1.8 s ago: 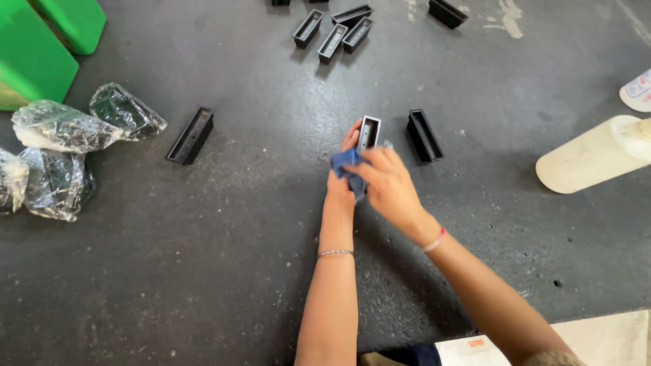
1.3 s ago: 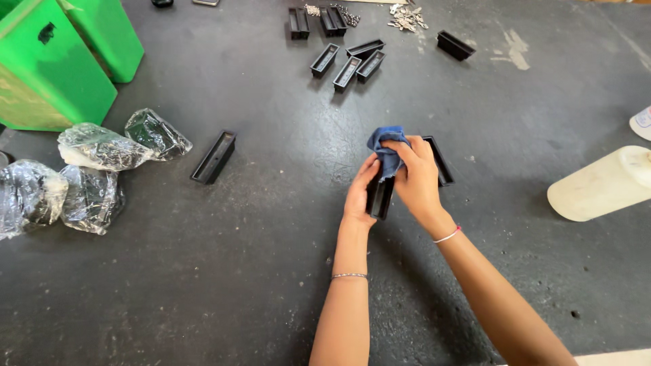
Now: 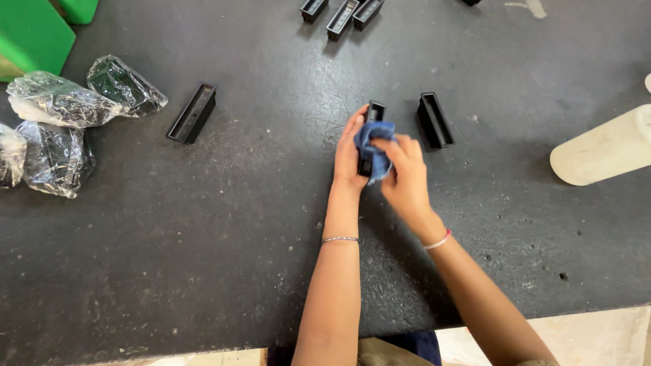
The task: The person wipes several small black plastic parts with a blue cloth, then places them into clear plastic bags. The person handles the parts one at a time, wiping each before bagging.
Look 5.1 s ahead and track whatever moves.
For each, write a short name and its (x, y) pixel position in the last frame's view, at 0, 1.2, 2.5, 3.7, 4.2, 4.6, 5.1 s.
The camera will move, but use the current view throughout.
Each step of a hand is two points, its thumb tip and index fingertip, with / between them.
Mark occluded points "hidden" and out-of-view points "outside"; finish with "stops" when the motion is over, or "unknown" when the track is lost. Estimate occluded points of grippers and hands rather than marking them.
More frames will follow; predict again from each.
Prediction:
blue cloth: (374, 147) (362, 82) (393, 105) (366, 155) (396, 199) (424, 167) (372, 102)
black rectangular plastic part: (370, 139) (361, 139) (356, 127) (362, 130) (360, 126) (372, 138) (369, 153)
left hand: (357, 117)/(367, 106) (344, 113)/(351, 99) (342, 108)/(357, 91) (351, 113)/(363, 90) (342, 108)/(355, 92) (360, 109)/(374, 107) (354, 112)/(367, 106)
right hand: (394, 168)/(375, 141) (367, 107)/(366, 87) (393, 111)/(399, 97) (385, 173)/(365, 149) (395, 206)/(393, 192) (420, 172)/(423, 156) (372, 125)/(372, 100)

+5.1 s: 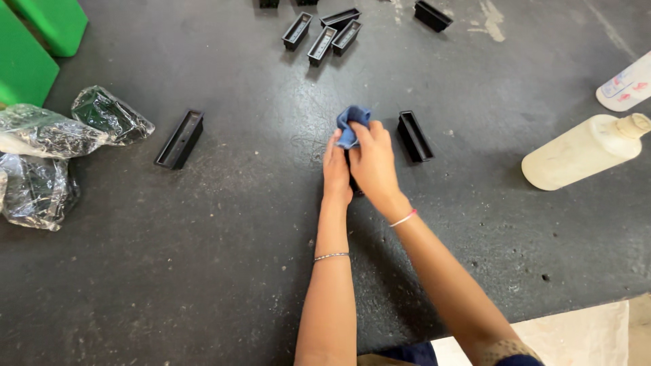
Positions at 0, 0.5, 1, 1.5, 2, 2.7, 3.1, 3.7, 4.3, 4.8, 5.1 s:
blue cloth: (352, 124) (379, 208) (480, 142) (468, 140) (458, 145) (456, 144) (456, 140) (454, 141) (457, 141) stops
black rectangular plastic part: (353, 173) (351, 163) (341, 141) (338, 127) (349, 59) (349, 33) (352, 38) (335, 45) (323, 42) (295, 29) (279, 25)
black rectangular plastic part: (297, 30) (297, 30) (297, 30) (297, 30) (297, 30) (297, 30) (297, 30) (297, 30) (297, 30) (279, 21) (258, 20)
black rectangular plastic part: (321, 45) (321, 45) (321, 45) (321, 45) (321, 45) (321, 45) (321, 45) (320, 42) (311, 40) (283, 29) (266, 24)
black rectangular plastic part: (346, 38) (346, 38) (346, 38) (346, 38) (346, 38) (363, 40) (365, 41) (346, 48) (334, 43) (305, 32) (288, 25)
left hand: (335, 134)/(347, 128) (330, 135)/(336, 125) (329, 137)/(304, 113) (332, 143)/(319, 133) (342, 73)/(330, 61) (352, 45)/(356, 28) (357, 50)/(359, 41) (344, 58)/(342, 44) (330, 53)/(329, 39) (301, 44)/(299, 30) (283, 41)/(284, 25)
right hand: (353, 146)/(352, 122) (390, 224)/(380, 203) (477, 150)/(483, 132) (465, 148)/(473, 133) (455, 150)/(462, 136) (453, 149)/(458, 137) (452, 146)/(458, 135) (451, 145)/(456, 135) (453, 146)/(458, 135) stops

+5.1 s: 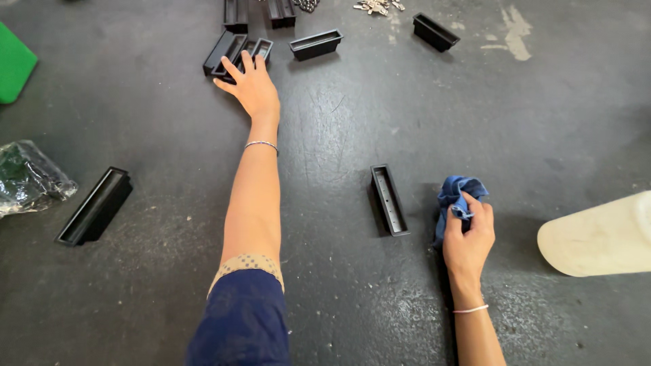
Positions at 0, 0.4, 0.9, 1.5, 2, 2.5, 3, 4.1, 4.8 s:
blue cloth: (459, 199) (462, 201) (463, 199) (462, 200) (460, 200) (456, 199) (456, 191) (408, 205) (389, 196)
black rectangular plastic part: (388, 200) (388, 200) (388, 200) (388, 200) (388, 200) (388, 200) (388, 200) (320, 210) (333, 215)
black rectangular plastic part: (316, 45) (316, 45) (316, 45) (316, 45) (323, 42) (282, 57) (272, 64) stops
left hand: (256, 71)/(257, 53) (228, 43)/(215, 39) (202, 55)/(199, 55) (261, 51)/(244, 30) (314, 56)/(317, 42) (292, 80)/(290, 71) (377, 153)/(344, 154) (331, 189)/(336, 181) (328, 185)/(341, 172)
right hand: (454, 206)/(460, 193) (457, 206)/(463, 193) (457, 206)/(463, 193) (456, 206)/(463, 194) (455, 207)/(461, 193) (450, 204)/(458, 192) (449, 197)/(457, 186) (405, 210)/(410, 196) (384, 206)/(389, 189)

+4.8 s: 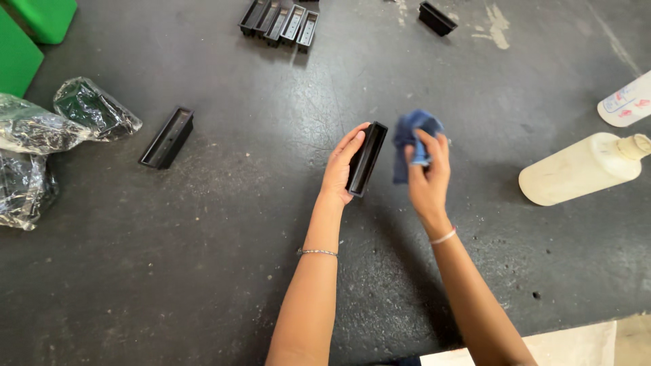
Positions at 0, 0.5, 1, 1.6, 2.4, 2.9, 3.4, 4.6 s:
blue cloth: (415, 140) (348, 181) (361, 127) (360, 186) (363, 114) (390, 128) (363, 119) (343, 206)
black rectangular plastic part: (366, 159) (354, 155) (356, 167) (345, 149) (358, 162) (368, 162) (356, 165) (351, 160)
left hand: (360, 135)/(368, 127) (346, 137)/(351, 128) (350, 138)/(355, 130) (332, 131)/(332, 124) (347, 133)/(356, 124) (356, 135)/(361, 126) (350, 136)/(353, 127) (337, 134)/(344, 127)
right hand: (410, 149)/(416, 134) (362, 195)/(347, 173) (373, 145)/(363, 123) (354, 192)/(358, 180) (380, 138)/(368, 112) (385, 134)/(391, 125) (372, 138)/(369, 118) (358, 216)/(343, 206)

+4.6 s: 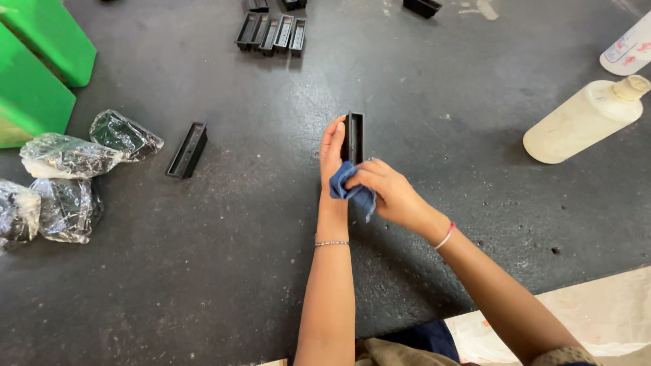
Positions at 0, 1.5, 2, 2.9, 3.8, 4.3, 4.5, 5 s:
blue cloth: (352, 188) (403, 139) (414, 139) (366, 158) (387, 152) (459, 37) (422, 71) (327, 104)
black rectangular plastic part: (354, 145) (331, 144) (357, 152) (353, 156) (308, 142) (305, 142) (323, 139) (333, 144)
left hand: (338, 125)/(344, 118) (319, 128)/(334, 126) (348, 133)/(360, 134) (346, 139)/(363, 128) (291, 127)/(308, 120) (287, 128)/(298, 118) (294, 126)/(314, 117) (314, 120)/(327, 112)
right hand: (368, 195)/(351, 187) (394, 143)/(399, 138) (407, 142)/(410, 132) (382, 177)/(365, 152) (384, 151)/(382, 140) (449, 19)/(447, 16) (416, 63)/(410, 54) (335, 125)/(325, 100)

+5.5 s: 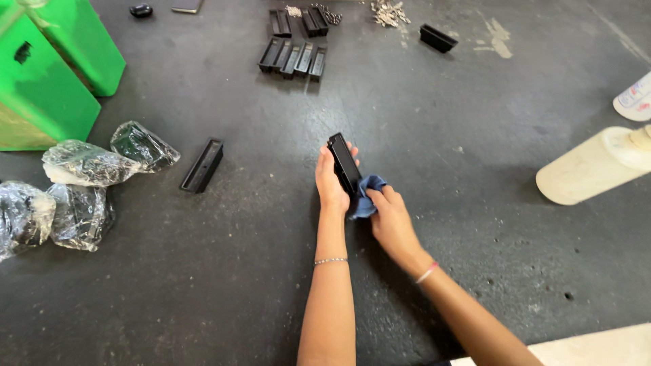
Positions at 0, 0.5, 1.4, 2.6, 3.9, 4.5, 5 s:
blue cloth: (367, 195) (452, 159) (455, 166) (445, 164) (435, 159) (440, 155) (376, 187)
black rectangular plastic part: (346, 165) (329, 160) (331, 171) (331, 126) (332, 68) stops
black rectangular plastic part: (202, 166) (202, 166) (202, 166) (202, 166) (202, 166) (260, 165) (328, 196)
left hand: (321, 147)/(335, 138) (300, 144)/(325, 134) (307, 144)/(332, 156) (334, 141)/(320, 132) (342, 121)/(320, 102) (251, 157)/(240, 155) (315, 164)/(329, 165)
right hand: (378, 214)/(366, 192) (449, 159)/(450, 144) (452, 164)/(453, 152) (441, 163)/(443, 153) (433, 160)/(436, 150) (436, 156)/(438, 143) (372, 193)/(373, 177)

